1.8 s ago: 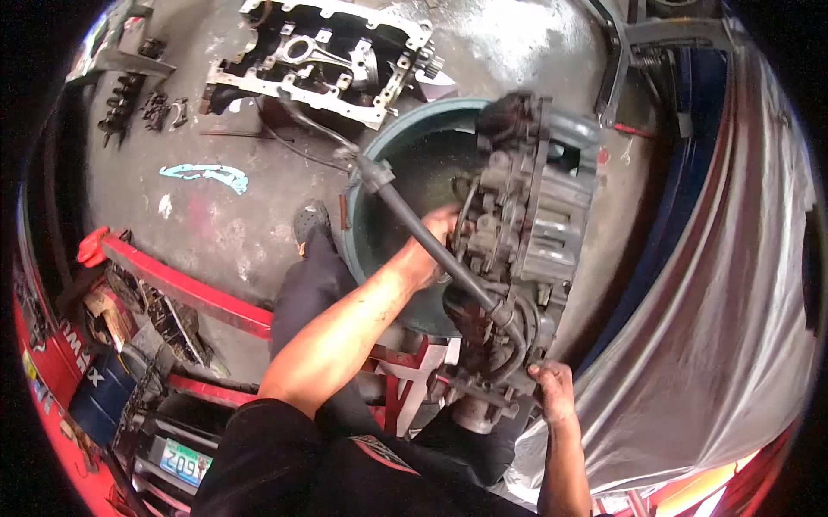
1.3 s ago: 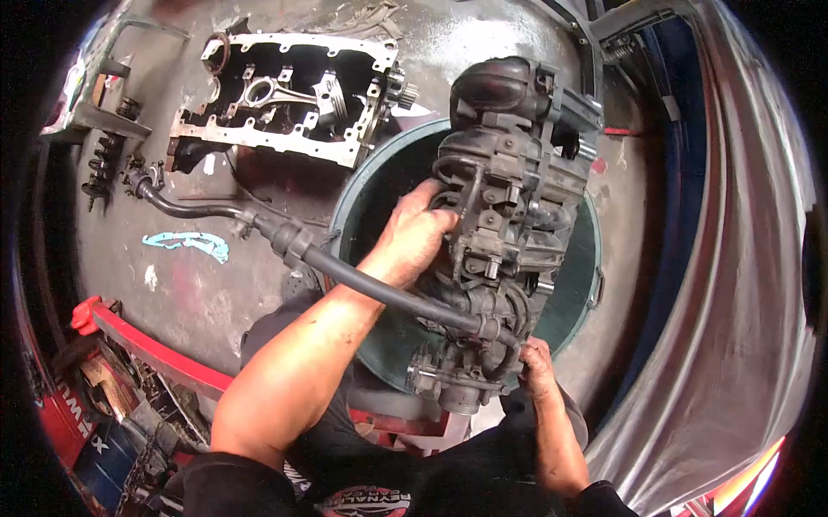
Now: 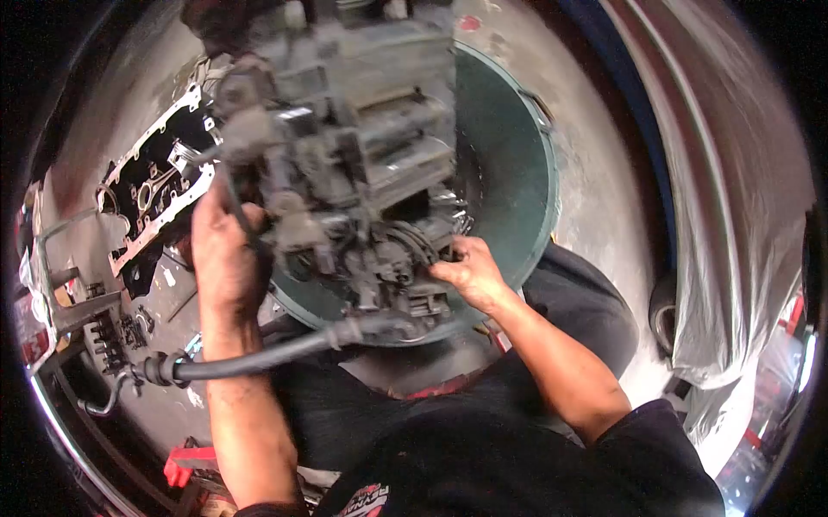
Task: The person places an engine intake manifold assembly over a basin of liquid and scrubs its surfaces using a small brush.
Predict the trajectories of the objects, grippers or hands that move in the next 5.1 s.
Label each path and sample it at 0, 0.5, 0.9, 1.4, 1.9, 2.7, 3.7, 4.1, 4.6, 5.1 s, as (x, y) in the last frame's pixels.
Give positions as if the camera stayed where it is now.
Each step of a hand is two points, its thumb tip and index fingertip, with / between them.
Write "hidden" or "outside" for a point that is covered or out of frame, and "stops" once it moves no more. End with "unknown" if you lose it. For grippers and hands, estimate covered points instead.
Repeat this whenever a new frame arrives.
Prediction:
dark engine intake manifold assembly with hose: (347, 142) (439, 153) (472, 193) (453, 203) (433, 194) (444, 201) (414, 239) (421, 242) (510, 191) (513, 170)
large green plastic basin: (420, 194) (420, 194) (420, 194) (420, 194) (420, 194) (420, 194) (420, 194) (420, 194) (414, 154) (428, 156)
left hand: (255, 202)/(252, 150) (315, 63)/(341, 64) (424, 62)/(442, 84) (436, 83)/(445, 103) (400, 98)/(403, 113) (411, 110)/(419, 121) (433, 153)/(420, 154) (214, 281)/(214, 290) (286, 278)/(276, 274) (275, 210)/(271, 220)
right hand: (429, 269)/(427, 250) (412, 323)/(415, 315) (440, 308)/(408, 334) (429, 285)/(389, 300) (390, 281)/(371, 310) (396, 307)/(387, 306) (484, 131)/(485, 125) (491, 150)/(490, 128) (566, 124)/(535, 130) (591, 120)/(567, 131)

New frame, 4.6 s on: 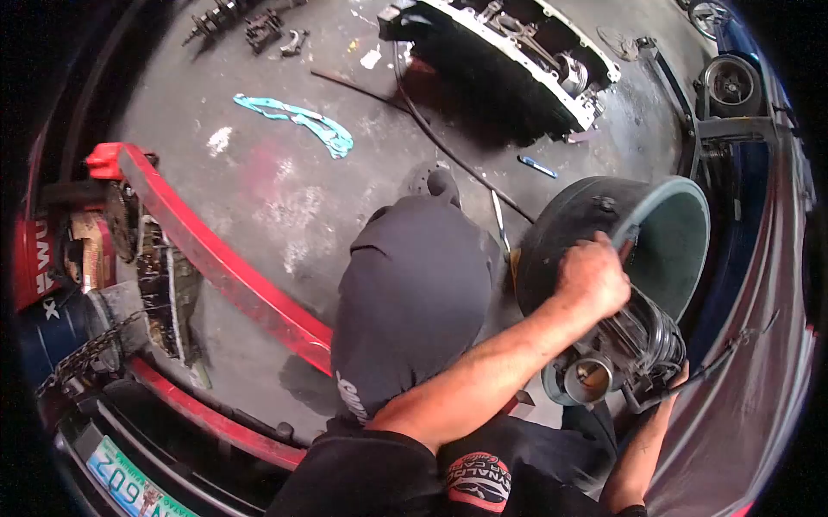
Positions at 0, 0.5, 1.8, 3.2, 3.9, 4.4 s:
dark engine intake manifold assembly with hose: (627, 349) (630, 340) (602, 295) (625, 321) (635, 322) (672, 366)
left hand: (617, 273)/(594, 252) (649, 245)/(624, 231) (633, 216)/(593, 186) (625, 280)/(603, 252) (618, 246)/(591, 232) (662, 279)/(647, 262)
right hand: (683, 357)/(671, 342) (684, 365)/(670, 357) (680, 325)/(672, 320) (684, 352)/(679, 356) (697, 350)/(682, 338) (702, 416)/(704, 405)

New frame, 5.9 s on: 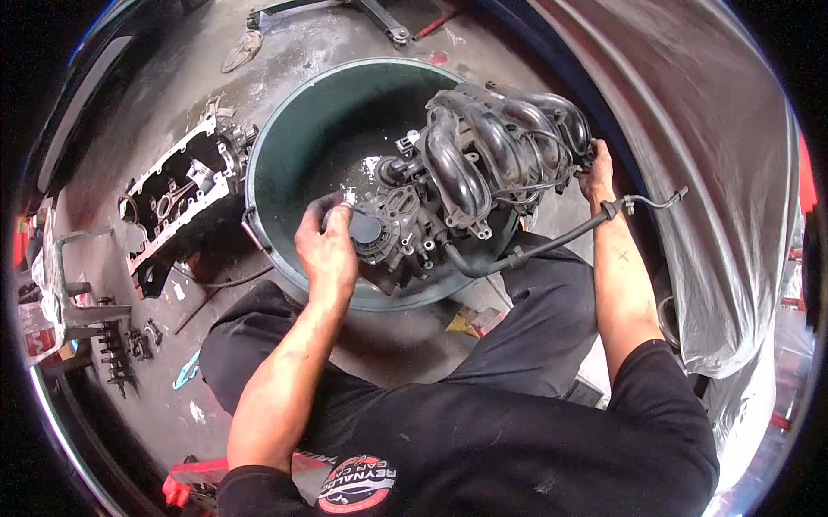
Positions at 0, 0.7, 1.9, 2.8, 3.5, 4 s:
dark engine intake manifold assembly with hose: (472, 174) (479, 186) (492, 207) (493, 189) (475, 190) (465, 189)
left hand: (344, 206)/(339, 200) (397, 283)/(385, 259) (401, 265)/(379, 247) (389, 293)/(380, 264) (389, 257)/(367, 249) (392, 254)/(369, 260)
right hand: (595, 139)/(586, 141) (589, 118)/(576, 125) (464, 187)/(464, 161) (180, 274)/(189, 250) (454, 214)/(489, 160) (469, 219)/(480, 166)

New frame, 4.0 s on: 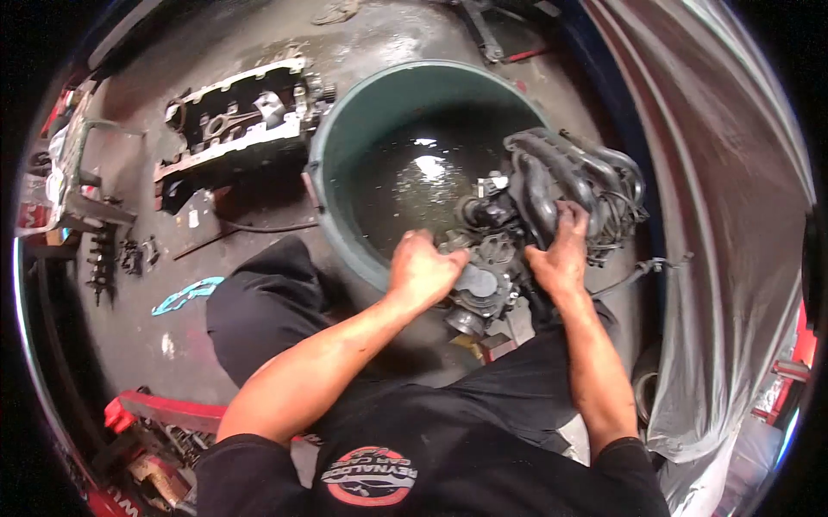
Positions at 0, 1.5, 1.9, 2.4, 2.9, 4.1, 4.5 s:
dark engine intake manifold assembly with hose: (543, 217) (558, 188) (559, 192) (562, 189) (559, 184) (575, 172) (578, 173)
white and blue toothbrush: hidden hidden hidden (317, 241) hidden (364, 160) (378, 198)
left hand: (461, 252)/(432, 250) (549, 286)/(537, 282) (572, 292)/(564, 289) (272, 187)/(261, 188) (333, 242)/(327, 239) (374, 165)/(364, 154) (392, 195)/(379, 196)
right hand: (534, 244)/(559, 202) (589, 216)/(589, 175) (606, 220)/(604, 178) stops

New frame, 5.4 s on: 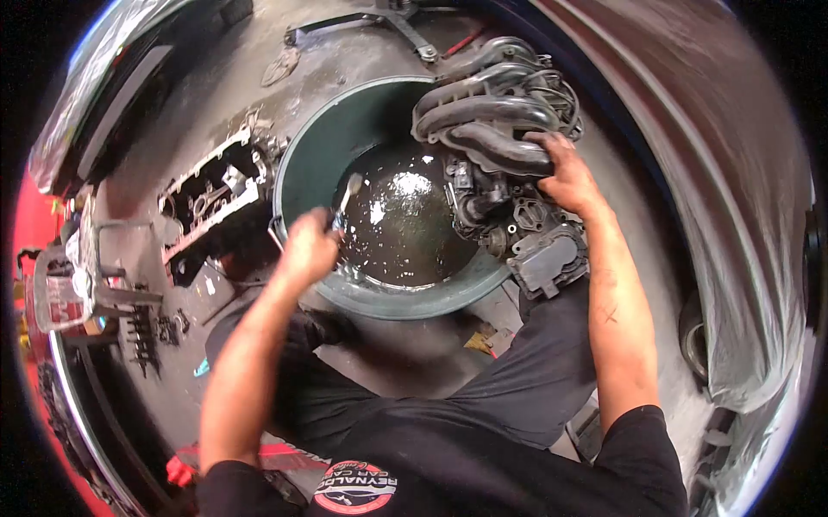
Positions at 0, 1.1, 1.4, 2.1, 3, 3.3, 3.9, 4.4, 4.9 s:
dark engine intake manifold assembly with hose: (505, 158) (494, 162) (493, 163) (498, 161) (502, 155) (517, 155) (517, 158) (525, 163) (536, 156)
white and blue toothbrush: (340, 217) (287, 165) (284, 161) (299, 188) (387, 210) (407, 160) (412, 174) (411, 187) (408, 146)
left hand: (339, 232)/(328, 226) (299, 157)/(298, 153) (293, 150)/(295, 156) (306, 170)/(307, 185) (375, 197)/(378, 197) (395, 161)/(399, 155) (394, 166)/(401, 166) (400, 176)/(403, 177) (400, 147)/(402, 149)
right hand: (547, 177)/(529, 137) (549, 182)/(536, 139) (546, 183)/(535, 138) (550, 184)/(541, 134) (544, 185)/(540, 137) (555, 181)/(557, 141) (546, 182)/(561, 146) (554, 180)/(563, 149) (561, 181)/(578, 152)

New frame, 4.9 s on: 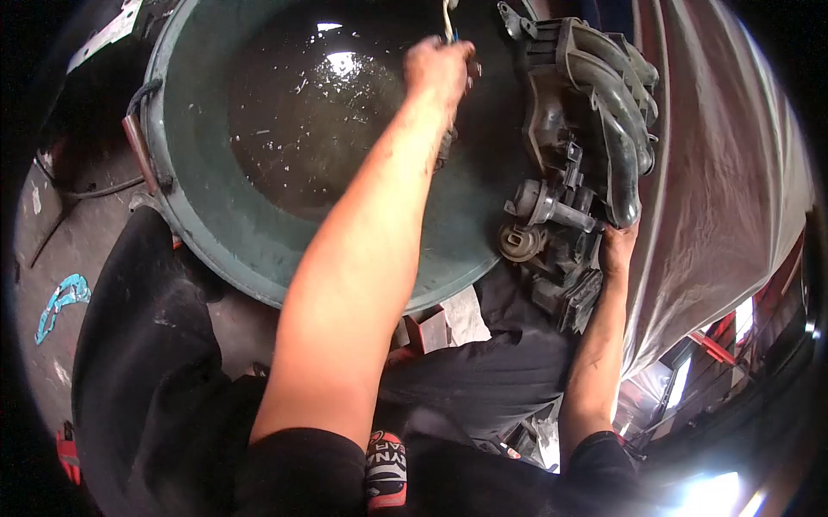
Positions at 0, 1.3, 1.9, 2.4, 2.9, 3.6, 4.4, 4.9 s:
dark engine intake manifold assembly with hose: (582, 162) (604, 176) (586, 169) (586, 172) (587, 170) stops
white and blue toothbrush: (454, 41) (571, 56) (510, 32) (508, 31) (507, 37) (469, 60) (498, 143) (269, 87)
left hand: (470, 46)/(469, 49) (591, 15)/(611, 33) (516, 7)/(535, 15) (517, 9)/(535, 15) (512, 10)/(526, 15) (493, 64)/(492, 67) (519, 153)/(517, 150) (281, 93)/(256, 92)
right hand: (604, 215)/(622, 193) (597, 228)/(601, 209) (600, 226)/(609, 203) (599, 228)/(608, 201) (596, 198)/(641, 168) (594, 196)/(635, 177) stops

